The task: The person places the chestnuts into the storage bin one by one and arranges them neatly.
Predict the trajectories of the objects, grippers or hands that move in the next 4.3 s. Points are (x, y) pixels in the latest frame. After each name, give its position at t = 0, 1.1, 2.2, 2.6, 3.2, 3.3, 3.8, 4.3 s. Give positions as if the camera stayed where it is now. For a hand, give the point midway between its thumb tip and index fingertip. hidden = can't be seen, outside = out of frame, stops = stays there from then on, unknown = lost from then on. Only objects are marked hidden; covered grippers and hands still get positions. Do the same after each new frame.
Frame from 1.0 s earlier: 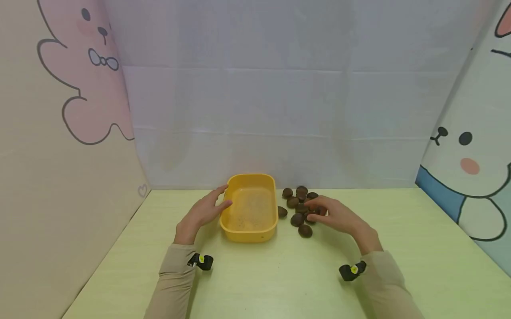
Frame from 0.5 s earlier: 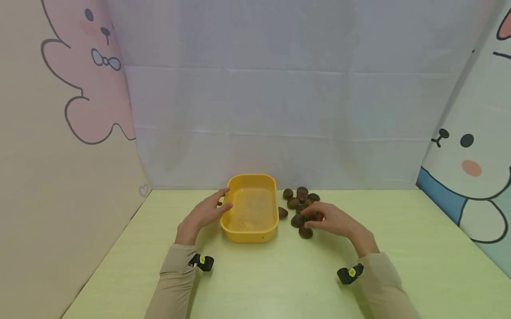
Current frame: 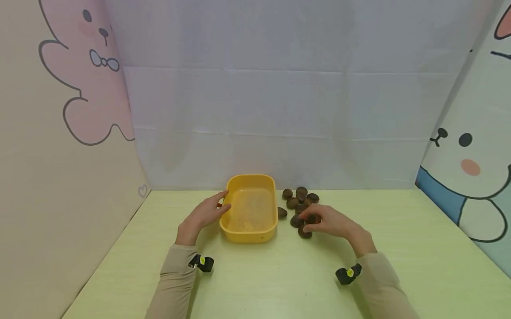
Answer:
brown chestnut: (305, 232) (304, 231) (283, 201) (273, 194) (263, 190) (261, 190) (249, 190) (243, 185)
right hand: (300, 225) (302, 232) (281, 203) (270, 197) (260, 192) (259, 192) (247, 193) (240, 188)

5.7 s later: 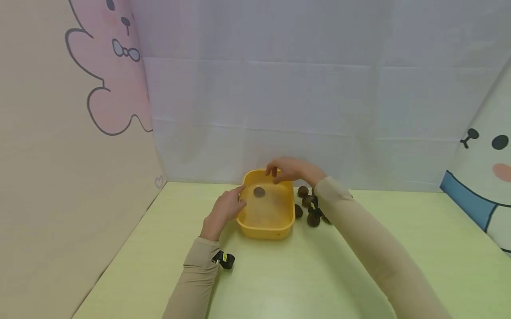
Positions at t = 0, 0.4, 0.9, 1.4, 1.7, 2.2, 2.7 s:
right hand: (269, 179) (279, 181) (290, 193) (294, 205) (294, 209) (293, 213) (295, 205)

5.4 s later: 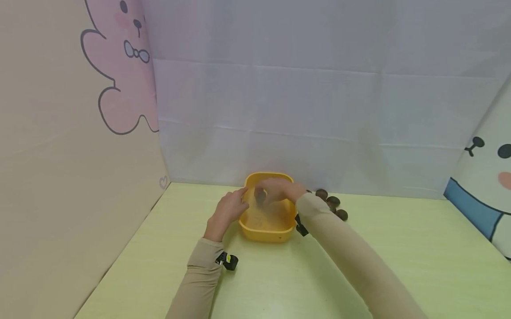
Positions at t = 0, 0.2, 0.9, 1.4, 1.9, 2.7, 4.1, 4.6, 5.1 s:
brown chestnut: (318, 223) (318, 223) (318, 223) (318, 223) (318, 223) (317, 223) (312, 213) (300, 204) (282, 198)
right hand: (258, 201) (257, 202) (279, 188) (295, 194) (308, 205) (315, 222) (312, 215) (299, 206) (281, 201)

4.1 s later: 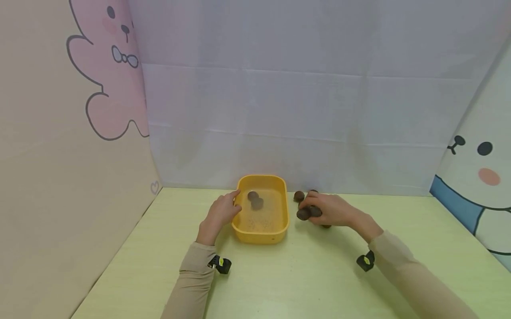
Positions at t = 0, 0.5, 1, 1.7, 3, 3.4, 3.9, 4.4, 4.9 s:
brown chestnut: (303, 214) (291, 205) (274, 199) (255, 201) (248, 213) stops
right hand: (303, 215) (291, 207) (273, 202) (251, 204) (245, 211) (260, 200) (274, 198) (285, 203) (302, 210)

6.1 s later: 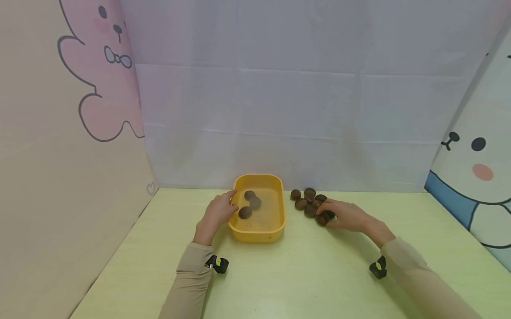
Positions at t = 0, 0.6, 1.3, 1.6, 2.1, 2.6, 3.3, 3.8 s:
brown chestnut: (322, 220) (314, 213) (289, 205) (278, 202) (263, 206) (253, 212) (250, 221) (252, 221)
right hand: (321, 220) (312, 215) (287, 207) (276, 206) (260, 210) (249, 220) (247, 221) (267, 207)

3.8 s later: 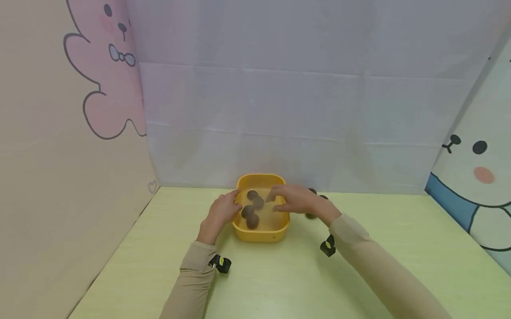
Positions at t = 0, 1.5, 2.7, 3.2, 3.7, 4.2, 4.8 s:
brown chestnut: (311, 214) (311, 212) (305, 203) (293, 198) (276, 201) (267, 208) (266, 220)
right hand: (269, 207) (309, 212) (303, 205) (291, 200) (273, 204) (266, 212) (264, 221)

